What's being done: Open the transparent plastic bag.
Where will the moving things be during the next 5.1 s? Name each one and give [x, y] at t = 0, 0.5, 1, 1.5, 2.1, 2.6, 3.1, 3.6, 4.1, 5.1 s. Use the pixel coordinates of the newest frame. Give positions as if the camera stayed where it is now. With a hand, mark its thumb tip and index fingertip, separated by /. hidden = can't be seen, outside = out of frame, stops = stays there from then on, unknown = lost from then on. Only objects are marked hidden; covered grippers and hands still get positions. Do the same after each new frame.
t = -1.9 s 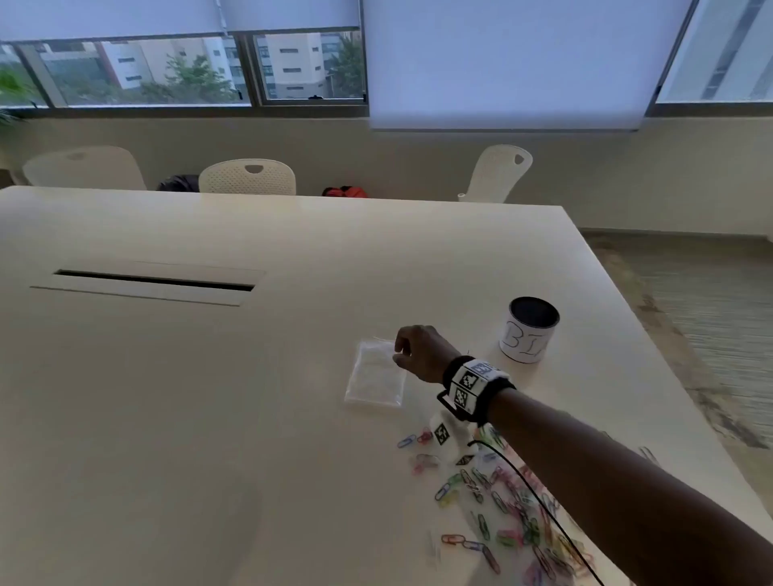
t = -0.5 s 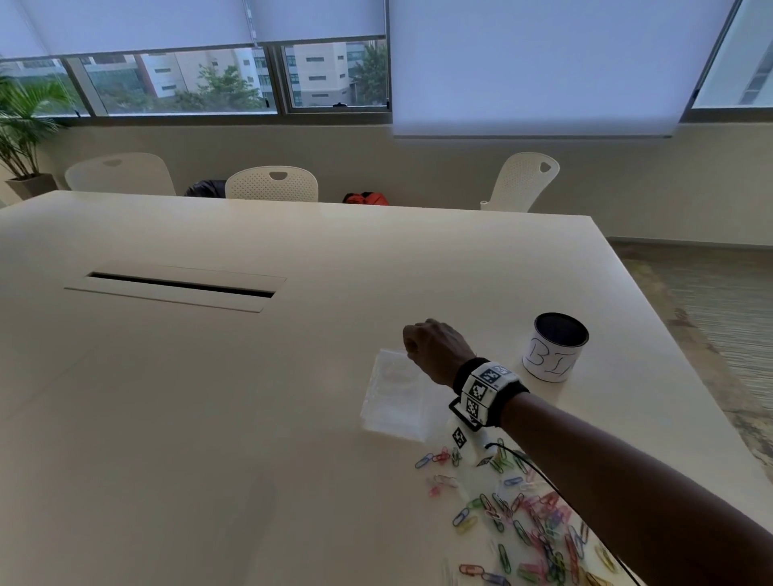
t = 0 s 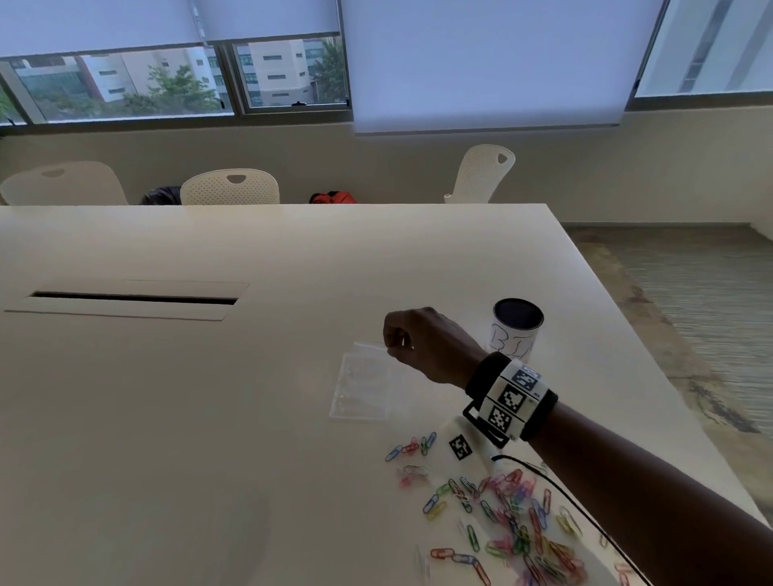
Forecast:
transparent plastic bag: hidden hidden [444, 415] [461, 419] [447, 408] [450, 412] [450, 407] [455, 400] [462, 404] [453, 407]

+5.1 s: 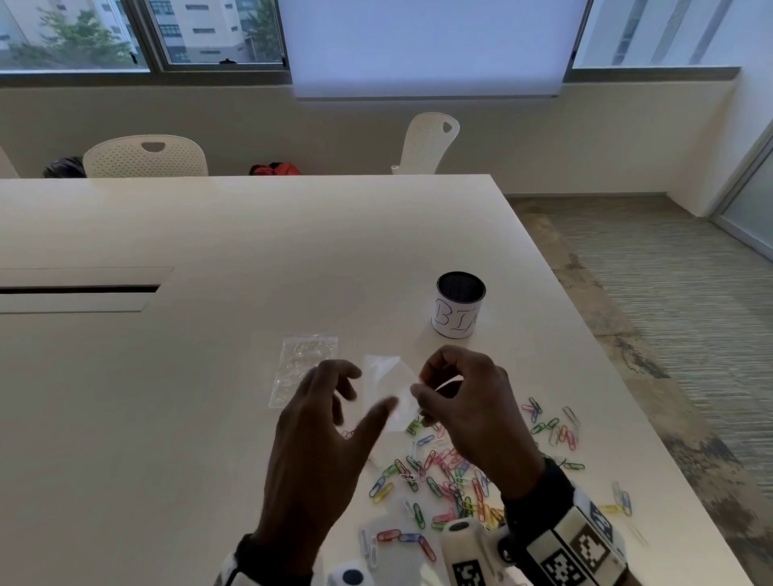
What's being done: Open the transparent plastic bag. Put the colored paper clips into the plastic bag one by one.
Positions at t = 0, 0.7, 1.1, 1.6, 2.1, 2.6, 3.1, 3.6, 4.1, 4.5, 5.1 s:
transparent plastic bag: [391, 391] [355, 423] [296, 427] [290, 443] [301, 442] [313, 445] [310, 448] [287, 451] [308, 441] [329, 437] [337, 437]
left hand: [401, 407]/[365, 375] [375, 453]/[365, 383] [305, 464]/[297, 406] [301, 477]/[293, 421] [313, 473]/[305, 418] [327, 474]/[317, 420] [324, 475]/[312, 421] [307, 477]/[291, 425] [324, 469]/[313, 416] [342, 466]/[333, 410] [351, 466]/[342, 411]
right hand: [414, 385]/[422, 382] [375, 409]/[382, 404] [358, 459]/[356, 405] [352, 445]/[348, 443] [385, 446]/[382, 446] [335, 428]/[336, 418] [337, 408]/[332, 398] [339, 458]/[327, 451] [404, 425]/[400, 417] [409, 441]/[403, 408] [419, 425]/[410, 432]

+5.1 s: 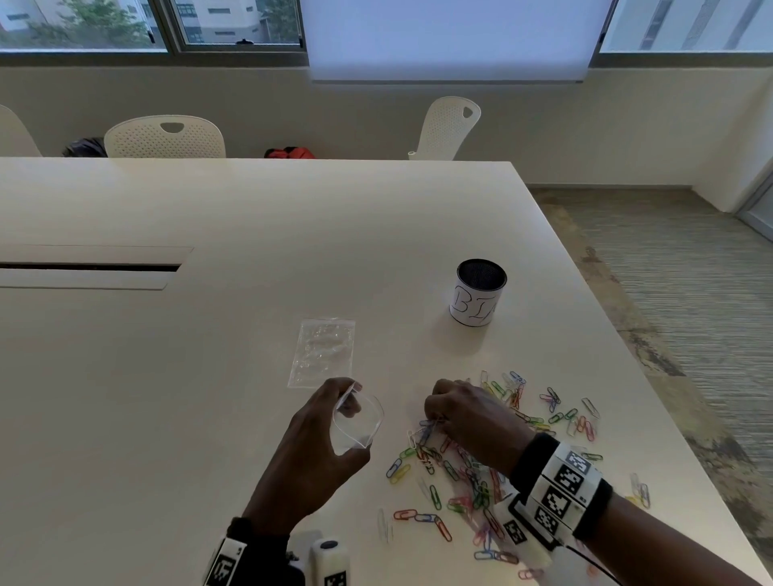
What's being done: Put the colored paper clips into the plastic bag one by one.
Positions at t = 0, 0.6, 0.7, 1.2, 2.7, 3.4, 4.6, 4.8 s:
transparent plastic bag: [358, 418] [373, 418] [377, 417] [371, 416] [356, 415] [370, 416] [402, 432] [399, 435]
pinch of colored paper clips: hidden [435, 393] [420, 381] [381, 384] hidden hidden hidden hidden
pinch of colored paper clips: hidden hidden hidden hidden hidden [439, 440] [413, 409] [399, 412]
left hand: [370, 446]/[363, 392] [387, 446]/[377, 390] [389, 445]/[380, 390] [385, 444]/[374, 396] [370, 437]/[359, 390] [383, 440]/[373, 387] [415, 455]/[406, 401] [414, 459]/[407, 405]
right hand: [437, 410]/[428, 416] [436, 393]/[437, 387] [424, 385]/[424, 377] [390, 391]/[379, 380] [414, 462]/[404, 456] [438, 446]/[422, 425] [417, 415]/[413, 404] [399, 415]/[396, 405]

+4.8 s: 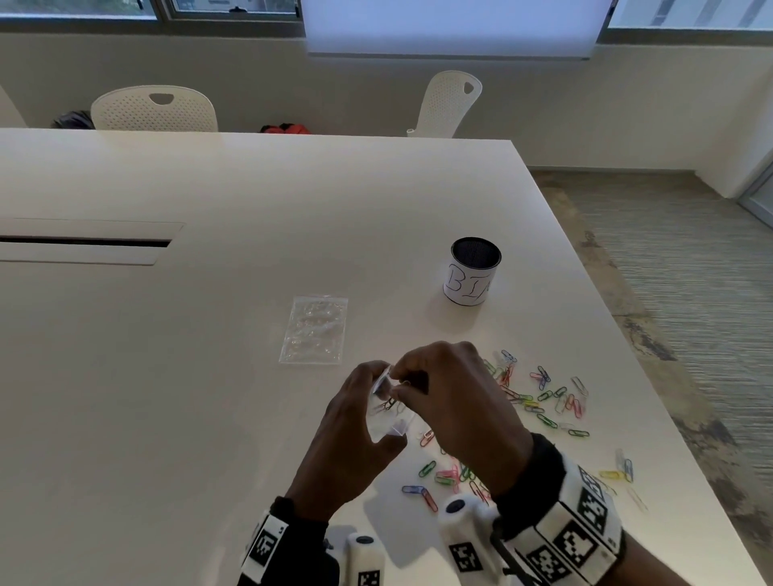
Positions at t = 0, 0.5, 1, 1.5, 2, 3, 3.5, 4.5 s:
pinch of colored paper clips: hidden hidden hidden hidden hidden [449, 402] [413, 361] hidden
left hand: [402, 433]/[396, 380] [396, 429]/[388, 372] [395, 427]/[386, 371] [397, 424]/[385, 371] [393, 425]/[385, 371] [393, 429]/[383, 370] [399, 428]/[391, 377] [390, 424]/[378, 370]
right hand: [386, 389]/[383, 379] [461, 355]/[452, 351] [478, 358]/[461, 352] [417, 440]/[407, 395] [440, 440]/[424, 396] [454, 407]/[451, 403] [415, 378]/[412, 366] [415, 484]/[397, 457]

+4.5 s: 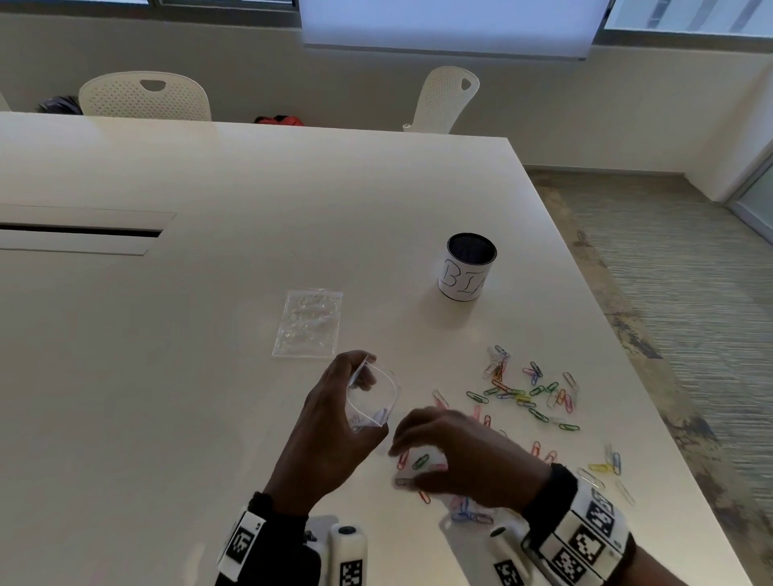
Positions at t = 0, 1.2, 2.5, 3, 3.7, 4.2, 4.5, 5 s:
transparent plastic bag: [371, 395] [382, 399] [395, 400] [386, 406] [397, 402] [405, 401] stops
pinch of colored paper clips: hidden hidden [456, 380] [392, 384] hidden hidden hidden hidden
pinch of colored paper clips: hidden hidden hidden hidden hidden hidden [491, 377] [474, 384]
left hand: [385, 417]/[374, 363] [390, 421]/[380, 364] [404, 423]/[397, 368] [408, 427]/[397, 373] [403, 430]/[400, 373] [412, 429]/[406, 373] stops
right hand: [409, 477]/[391, 450] [449, 470]/[425, 408] [459, 387]/[451, 373] [398, 397]/[386, 376] [458, 371]/[453, 361] [517, 352]/[495, 335] [501, 371]/[483, 366] [472, 391]/[469, 378]

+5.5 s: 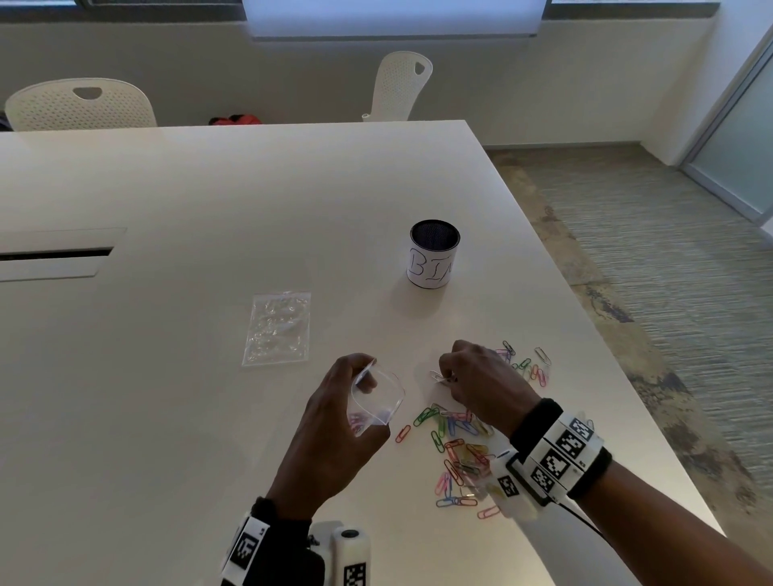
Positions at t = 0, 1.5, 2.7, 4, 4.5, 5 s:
pinch of colored paper clips: [440, 378] [386, 378] hidden hidden hidden hidden
pinch of colored paper clips: hidden hidden hidden hidden [452, 403] [395, 378]
right hand: [452, 374]/[444, 378] [391, 388]/[378, 365] [451, 377]/[432, 369] [444, 410]/[432, 409] [461, 402]/[456, 401] [402, 378]/[397, 367]

